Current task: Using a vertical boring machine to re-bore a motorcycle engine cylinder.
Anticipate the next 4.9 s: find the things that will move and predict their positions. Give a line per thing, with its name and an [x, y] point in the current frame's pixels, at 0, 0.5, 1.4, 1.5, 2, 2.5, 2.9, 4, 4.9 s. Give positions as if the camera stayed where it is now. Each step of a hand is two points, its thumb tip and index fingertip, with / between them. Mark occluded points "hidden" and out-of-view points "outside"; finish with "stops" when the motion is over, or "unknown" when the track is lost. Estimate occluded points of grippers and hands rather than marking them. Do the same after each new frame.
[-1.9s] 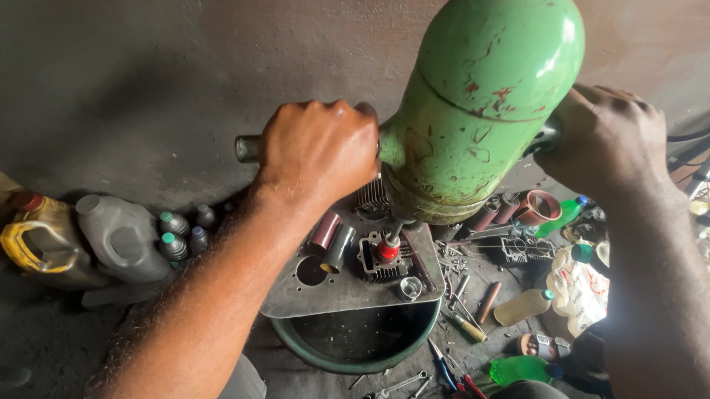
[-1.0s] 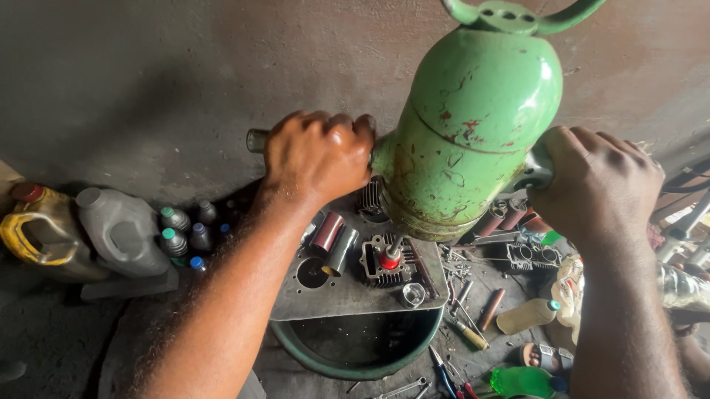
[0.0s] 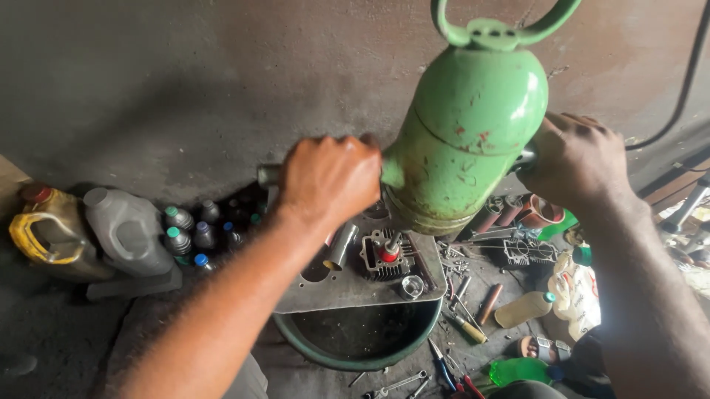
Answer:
green two-handled boring drill: [464, 142] [495, 110] [460, 140] [457, 142] [456, 162] [468, 137] [477, 116] [465, 152] [487, 132]
red honing tool with sandpaper sleeve: [389, 253] [396, 247] [405, 257] [405, 255] [400, 253] [404, 253] [406, 246] [401, 259] [401, 252]
left hand: [340, 160]/[344, 168] [368, 136]/[358, 124] [343, 151]/[347, 145] [342, 153]/[347, 145] [350, 165]/[351, 158] [351, 152]/[349, 147] [362, 148]/[349, 131] [347, 157]/[348, 154] [367, 149]/[368, 147]
right hand: [530, 151]/[532, 141] [560, 133]/[577, 118] [543, 169]/[547, 147] [538, 172]/[545, 148] [533, 175]/[534, 161] [551, 159]/[543, 139] [560, 135]/[555, 118] [537, 183]/[548, 165] [551, 148]/[561, 138]

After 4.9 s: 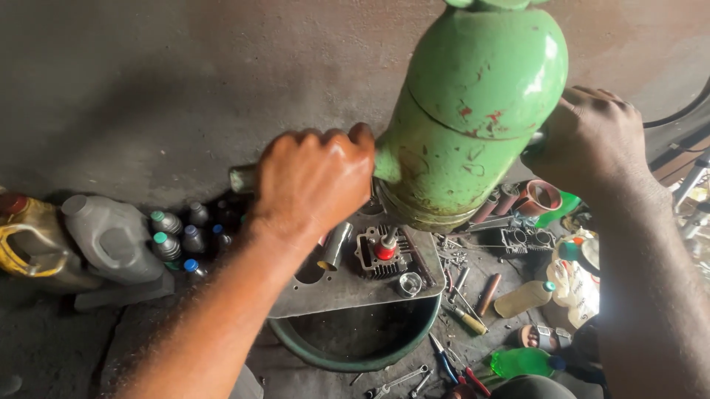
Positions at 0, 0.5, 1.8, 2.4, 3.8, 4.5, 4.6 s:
green two-handled boring drill: [468, 122] [468, 112] [484, 105] [428, 113] stops
red honing tool with sandpaper sleeve: [386, 249] [387, 249] hidden hidden [318, 285] stops
clear plastic bottle with teal cap: hidden hidden [438, 194] [438, 194] [483, 275] [491, 296] [491, 291]
left hand: [345, 145]/[347, 143] [340, 142]/[341, 141] [400, 121]/[403, 76] [407, 266]/[401, 232] [390, 276]/[387, 246] [390, 287]/[377, 250] [392, 285]/[379, 249]
right hand: [534, 135]/[544, 124] [504, 156]/[539, 112] [395, 254]/[389, 243] [409, 242]/[402, 225] [465, 272]/[463, 260] [462, 284]/[454, 272] [463, 282]/[455, 270]

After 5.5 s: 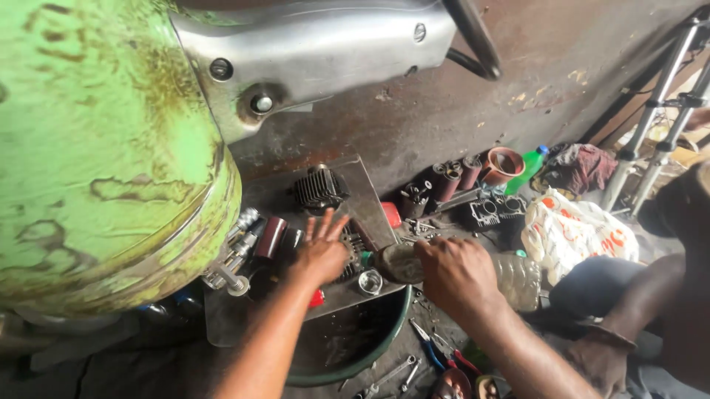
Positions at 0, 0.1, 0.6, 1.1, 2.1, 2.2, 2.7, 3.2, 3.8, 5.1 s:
clear plastic bottle with teal cap: [455, 272] [456, 269] [450, 306] [447, 341] [476, 303] [472, 297] [454, 298] [453, 347] [445, 326] [369, 174]
small silver piston: [371, 283] [371, 283] [371, 283] [351, 319] [345, 267] [345, 266] [329, 263] [325, 284] hidden hidden
left hand: [332, 252]/[336, 257] [327, 253]/[327, 260] [321, 259]/[319, 268] [352, 318]/[361, 288] [352, 278]/[356, 251] [351, 277]/[353, 252] [333, 239]/[339, 240] [342, 255]/[329, 252] [334, 255]/[330, 244] [336, 233]/[324, 215]
right hand: [437, 263]/[428, 254] [436, 263]/[428, 254] [432, 290]/[425, 265] [431, 326]/[433, 273] [449, 277]/[439, 262] [447, 275]/[436, 258] [439, 269]/[431, 257] [441, 290]/[432, 274] [428, 296]/[431, 264] [371, 195]/[394, 166]

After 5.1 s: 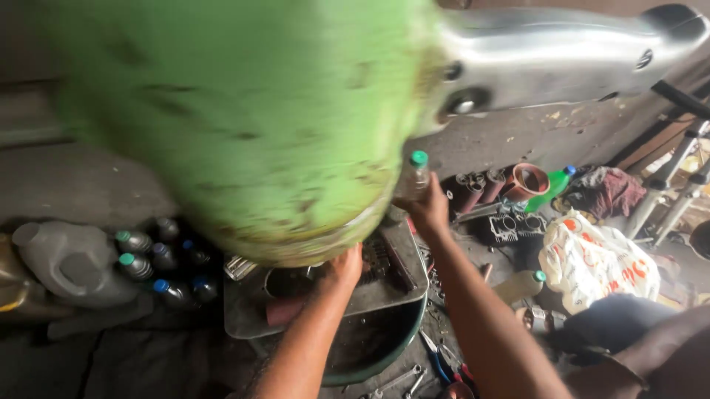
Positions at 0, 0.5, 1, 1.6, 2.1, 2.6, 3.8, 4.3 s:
clear plastic bottle with teal cap: [414, 186] [389, 189] stops
dark brown flat stick: [398, 266] hidden hidden [399, 232] [419, 276] [371, 256] hidden hidden
finned engine cylinder block: [374, 262] [374, 262] [374, 262] [374, 262] [374, 262] [374, 262] [377, 260] [349, 255]
left hand: [359, 237]/[349, 218] [353, 268]/[348, 236] [347, 265]/[344, 238] [365, 243]/[352, 222] [351, 252]/[341, 237] [366, 278]/[358, 250] [389, 265]/[370, 240] [397, 348]/[396, 341]
right hand: [397, 203]/[422, 175] [364, 269]/[377, 243] [367, 268]/[374, 255] [393, 253]/[411, 237] [426, 286]/[431, 268] [360, 261]/[374, 243] [369, 204]/[372, 179] [379, 211]/[365, 174]

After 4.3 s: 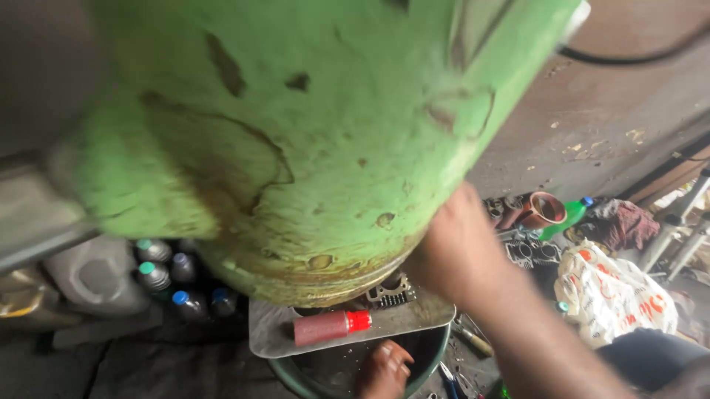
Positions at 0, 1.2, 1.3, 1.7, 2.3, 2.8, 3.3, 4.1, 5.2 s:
red honing tool with sandpaper sleeve: [331, 327] [331, 327] [331, 327] [331, 327] [351, 326] [416, 393] outside [375, 341] [407, 282]
small silver piston: hidden [371, 353] [380, 336] [392, 309] [412, 316] stops
dark brown flat stick: hidden [440, 306] [430, 278] [398, 264] [415, 251] hidden hidden hidden hidden
left hand: [407, 365]/[406, 357] [380, 352]/[373, 334] [391, 354]/[376, 323] [389, 329]/[381, 296] [322, 335]/[322, 309] [382, 330]/[387, 307] [382, 387]/[386, 357] [389, 354]/[403, 331] [398, 278]/[383, 243]
right hand: [407, 228]/[396, 191] [462, 334]/[453, 312] [447, 310]/[450, 284] [409, 305]/[413, 268] [416, 278]/[420, 250] [392, 278]/[377, 272] [361, 310]/[371, 312] [370, 290]/[372, 280] [391, 282]/[393, 232]

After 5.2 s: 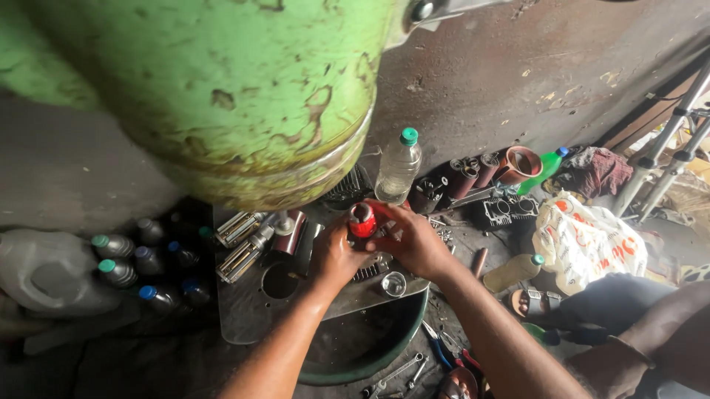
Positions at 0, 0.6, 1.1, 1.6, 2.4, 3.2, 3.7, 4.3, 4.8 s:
red honing tool with sandpaper sleeve: [362, 225] [360, 238] [352, 244] [358, 245] [368, 246] hidden hidden hidden [353, 239]
left hand: [377, 245]/[360, 212] [366, 263]/[352, 229] [369, 259]/[356, 227] [366, 256]/[358, 226] [381, 264]/[368, 229] [351, 266]/[346, 235] [338, 245]/[329, 207] [353, 212]/[339, 207] [364, 174]/[326, 121]
right hand: [368, 247]/[368, 200] [376, 245]/[382, 206] [350, 231]/[347, 205] [368, 234]/[354, 211] [363, 244]/[369, 235] [334, 245]/[345, 236] [365, 242]/[363, 230] [387, 241]/[390, 233] [364, 252]/[354, 236]

